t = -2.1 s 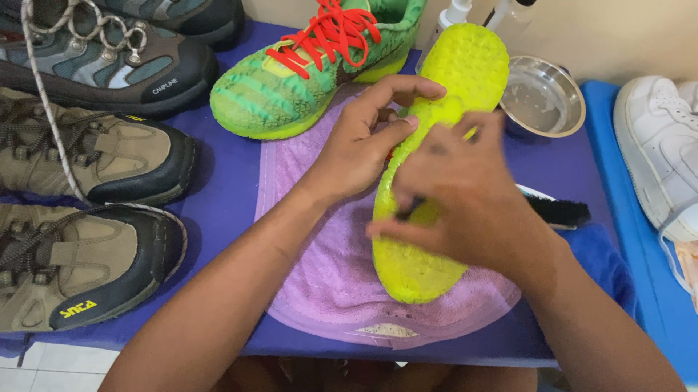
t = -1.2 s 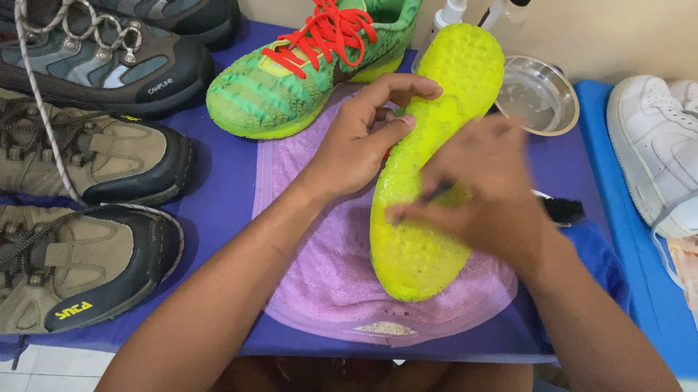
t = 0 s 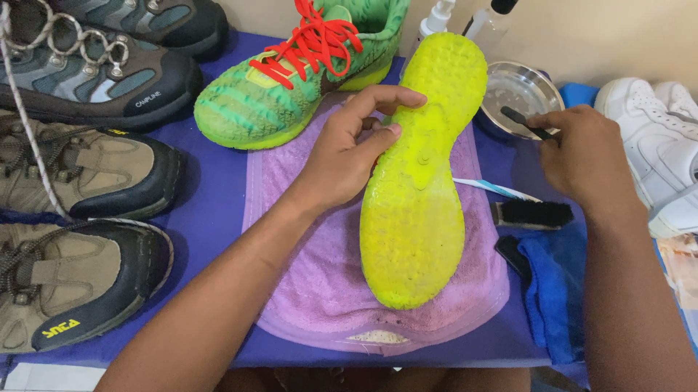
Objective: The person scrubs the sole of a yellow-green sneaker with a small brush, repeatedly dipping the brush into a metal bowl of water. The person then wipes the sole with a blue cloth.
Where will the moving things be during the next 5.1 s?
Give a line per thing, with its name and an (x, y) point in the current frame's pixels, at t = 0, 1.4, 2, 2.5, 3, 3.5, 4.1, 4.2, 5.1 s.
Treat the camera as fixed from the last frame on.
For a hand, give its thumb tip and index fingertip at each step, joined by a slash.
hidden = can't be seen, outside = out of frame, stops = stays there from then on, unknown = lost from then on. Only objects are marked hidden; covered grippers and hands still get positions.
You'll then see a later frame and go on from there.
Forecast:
small dark gray toothbrush: (537, 130) (451, 141) (452, 124) (442, 142) (462, 172) (461, 175) (483, 160) (464, 190) (490, 225)
left hand: (396, 131)/(417, 99) (398, 132)/(418, 102) (394, 130)/(417, 101) (394, 131)/(418, 103) (393, 131)/(417, 103) (392, 132)/(418, 105) (400, 133)/(420, 110) (400, 133)/(420, 111) (416, 134)/(416, 114)
right hand: (558, 146)/(529, 121) (432, 147)/(455, 132) (407, 144)/(446, 119) (401, 162)/(438, 141) (416, 197)/(453, 176) (415, 202)/(449, 182) (434, 169)/(466, 162) (414, 208)/(448, 198) (442, 240)/(473, 229)

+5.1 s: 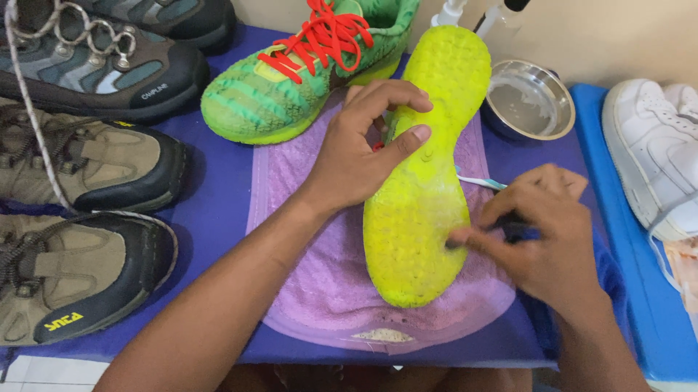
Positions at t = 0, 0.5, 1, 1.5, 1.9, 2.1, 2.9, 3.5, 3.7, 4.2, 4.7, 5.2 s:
small dark gray toothbrush: (499, 223) (471, 248) (472, 240) (443, 281) (440, 300) (469, 288) (478, 292) (414, 281) (414, 268) (418, 265) (405, 253) (406, 235)
right hand: (450, 237)/(482, 227) (424, 267)/(459, 247) (415, 254)/(454, 247) (410, 289)/(448, 279) (419, 300)/(467, 297) (438, 293)/(484, 277) (445, 297)/(493, 297) (376, 286)/(442, 279) (374, 277)/(441, 260) (380, 274)/(451, 233) (368, 275)/(407, 240) (366, 252)/(419, 230)

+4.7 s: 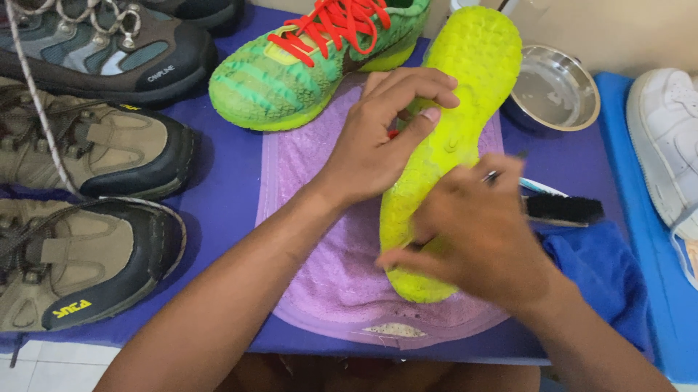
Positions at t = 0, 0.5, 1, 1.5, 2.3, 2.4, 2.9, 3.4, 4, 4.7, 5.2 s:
small dark gray toothbrush: (418, 246) (421, 228) (437, 191) (425, 170) (434, 202) (441, 199) (464, 182) (452, 196) (479, 165) (474, 154) (477, 156)
left hand: (435, 112)/(453, 105) (435, 113)/(454, 107) (438, 115)/(452, 104) (422, 105)/(453, 90) (430, 104)/(453, 92) (424, 105)/(452, 93) (431, 106)/(454, 99) (426, 112)/(454, 108) (428, 109)/(448, 96) (438, 93)/(433, 58) (434, 110)/(434, 70)
right hand: (379, 268)/(420, 233) (378, 244)/(434, 223) (389, 199)/(443, 189) (405, 138)/(465, 146) (409, 190)/(466, 188) (416, 183)/(481, 190) (435, 180)/(489, 183) (411, 217)/(455, 196) (433, 170)/(484, 160) (448, 154)/(478, 150) (446, 152)/(474, 152)

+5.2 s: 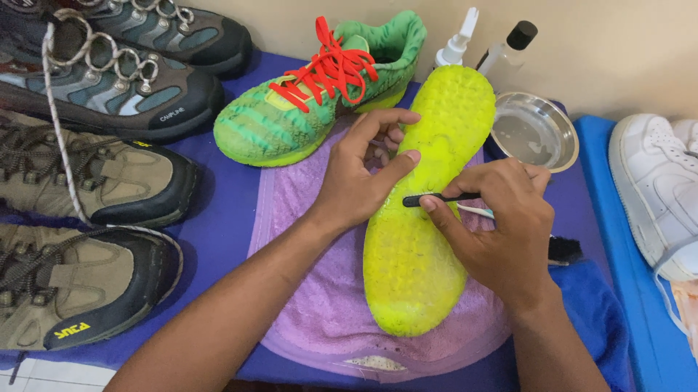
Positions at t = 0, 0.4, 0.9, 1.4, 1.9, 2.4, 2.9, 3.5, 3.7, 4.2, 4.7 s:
small dark gray toothbrush: (456, 197) (454, 195) (448, 180) (394, 222) (401, 227) (421, 225) (512, 231) (508, 265) stops
blue cloth: (591, 316) (591, 316) (591, 316) (591, 316) (591, 316) (591, 316) (591, 316) (591, 316) (574, 311) (653, 375) (572, 347)
left hand: (414, 156)/(415, 121) (419, 158)/(401, 114) (419, 156)/(407, 118) (418, 156)/(419, 129) (421, 156)/(432, 145) stops
right hand: (424, 195)/(450, 196) (430, 185)/(464, 187) (420, 178)/(455, 174) (380, 234)/(415, 218) (380, 237)/(413, 219) (401, 235)/(436, 226) (518, 242)/(504, 216) (511, 313)/(595, 257) (546, 337)/(573, 296) (650, 351)/(658, 350) (610, 345)/(618, 328)

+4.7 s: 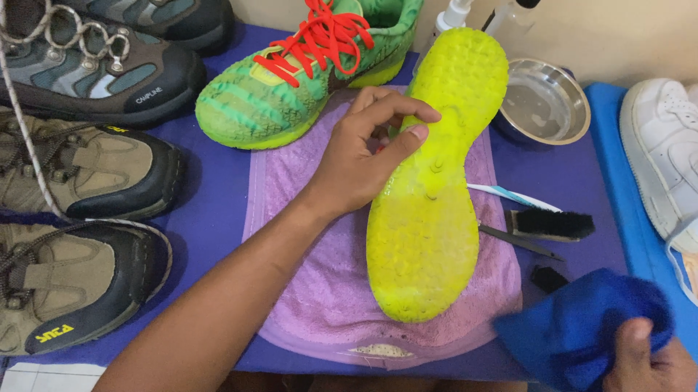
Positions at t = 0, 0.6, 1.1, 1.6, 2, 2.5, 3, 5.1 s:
sneaker with yellow-green sole: (431, 174) (432, 125) (429, 172) (430, 175) (433, 146) (433, 178) stops
blue cloth: (583, 327) (419, 212) (426, 309) (597, 240) (449, 213) (540, 298) (427, 302) (594, 175)
left hand: (422, 132)/(434, 118) (415, 126)/(430, 117) (419, 129)/(432, 121) (418, 128)/(434, 116) (417, 130)/(426, 93) (420, 128)/(433, 107) (416, 129)/(432, 120) (412, 119)/(422, 82)
right hand: (621, 321)/(628, 304) (425, 269)/(399, 191) (409, 344)/(394, 342) (632, 241)/(651, 185) (445, 234)/(431, 167) (530, 269)/(492, 267) (397, 340)/(372, 305) (565, 181)/(656, 152)

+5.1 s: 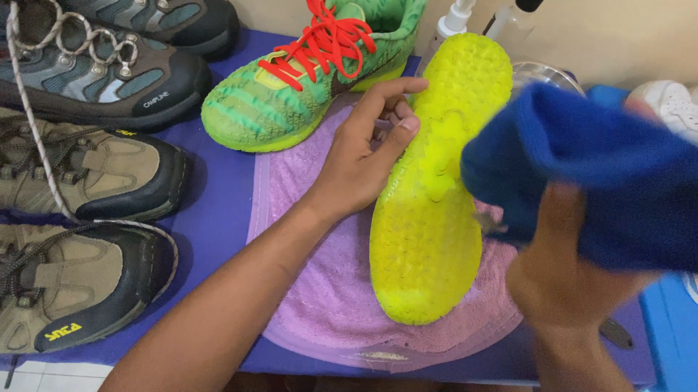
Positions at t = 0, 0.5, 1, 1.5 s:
sneaker with yellow-green sole: (432, 180) (419, 268) (432, 172) (432, 180)
blue cloth: (589, 174) (434, 169) (411, 277) (424, 341)
left hand: (412, 120)/(422, 84) (385, 106)/(392, 71) (423, 135)/(411, 86) (426, 141)/(415, 95)
right hand: (565, 181)/(654, 152) (413, 220)/(388, 179) (395, 329)/(370, 288) (393, 368)/(398, 360)

